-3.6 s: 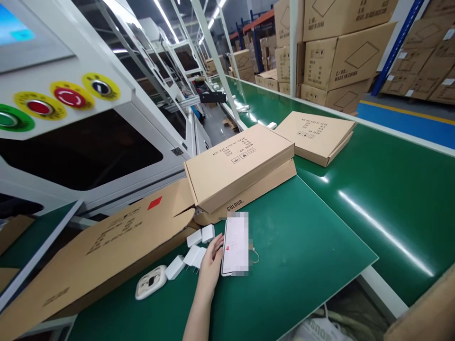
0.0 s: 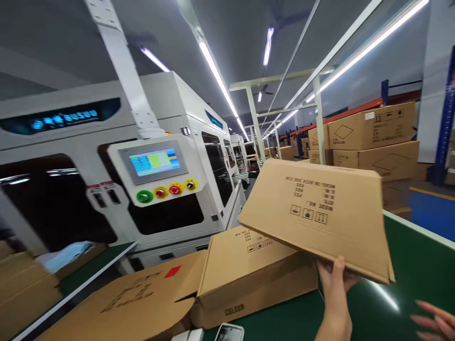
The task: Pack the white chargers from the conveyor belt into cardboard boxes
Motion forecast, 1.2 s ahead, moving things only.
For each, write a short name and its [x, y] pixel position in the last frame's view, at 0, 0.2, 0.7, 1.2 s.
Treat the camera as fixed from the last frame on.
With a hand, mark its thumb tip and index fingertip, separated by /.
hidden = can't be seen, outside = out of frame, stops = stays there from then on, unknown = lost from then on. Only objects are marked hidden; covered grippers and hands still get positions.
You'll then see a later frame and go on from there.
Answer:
flat closed cardboard box: [316, 213] [262, 234] [254, 234] [245, 238]
left hand: [336, 257]/[328, 252] [280, 252]/[284, 257] [277, 249]/[289, 259] [361, 335]/[361, 336]

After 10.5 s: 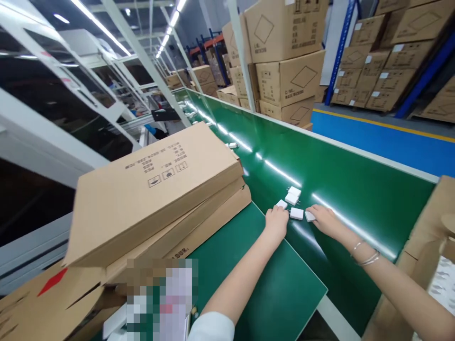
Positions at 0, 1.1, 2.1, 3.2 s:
white charger: [282, 205] [318, 232] hidden hidden
bunch of white chargers: [306, 215] [371, 248] outside hidden
white charger: [291, 199] [291, 199] [291, 199] [304, 232]
white charger: [294, 191] [294, 191] [294, 191] [314, 222]
left hand: [282, 220]/[286, 217] [314, 239]/[318, 228] outside [320, 228]/[313, 229]
right hand: [316, 218]/[306, 213] [355, 239]/[342, 239] outside [324, 220]/[329, 224]

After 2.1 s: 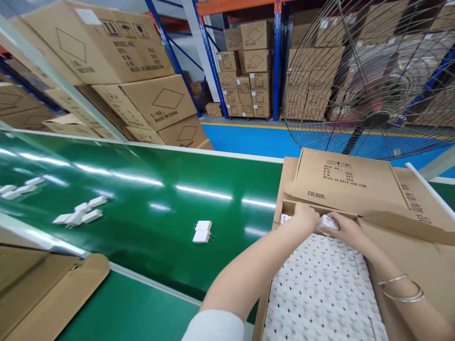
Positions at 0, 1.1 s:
white charger: [201, 237] [196, 254]
white charger: [203, 226] [214, 234]
left hand: [313, 225]/[314, 221] [190, 247]/[189, 249]
right hand: [322, 226]/[324, 221] [202, 233]/[208, 233]

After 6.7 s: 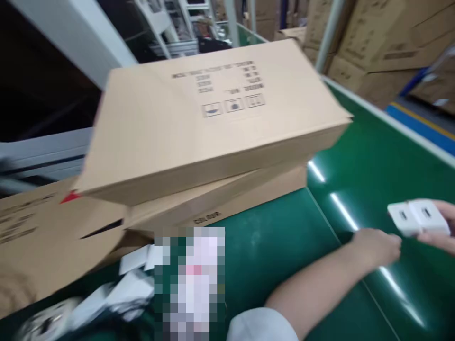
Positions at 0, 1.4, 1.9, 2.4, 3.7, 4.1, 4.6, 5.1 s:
bunch of three white chargers: hidden [343, 185] [343, 185] [332, 177] [327, 175] [386, 221] [390, 232] hidden
left hand: [391, 250]/[403, 252] [379, 249]/[376, 251] [374, 234]/[375, 236] [333, 192]/[330, 183] [352, 212]/[361, 204] [365, 228]/[367, 217] [348, 212]/[354, 211] [344, 208]/[345, 207]

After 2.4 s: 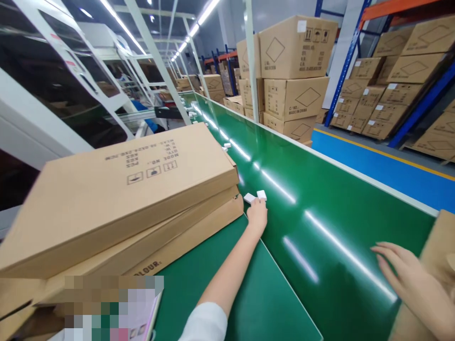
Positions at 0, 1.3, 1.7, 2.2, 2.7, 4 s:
bunch of three white chargers: [256, 198] [256, 197] [294, 222] [294, 230] outside outside
left hand: [265, 210]/[263, 203] [280, 222]/[286, 214] [288, 233]/[291, 223] [280, 223]/[286, 221] [277, 220]/[281, 220] [279, 224]/[279, 222]
right hand: [361, 250]/[353, 242] [260, 205]/[260, 198] [299, 228]/[299, 222] [292, 237]/[293, 231] outside outside

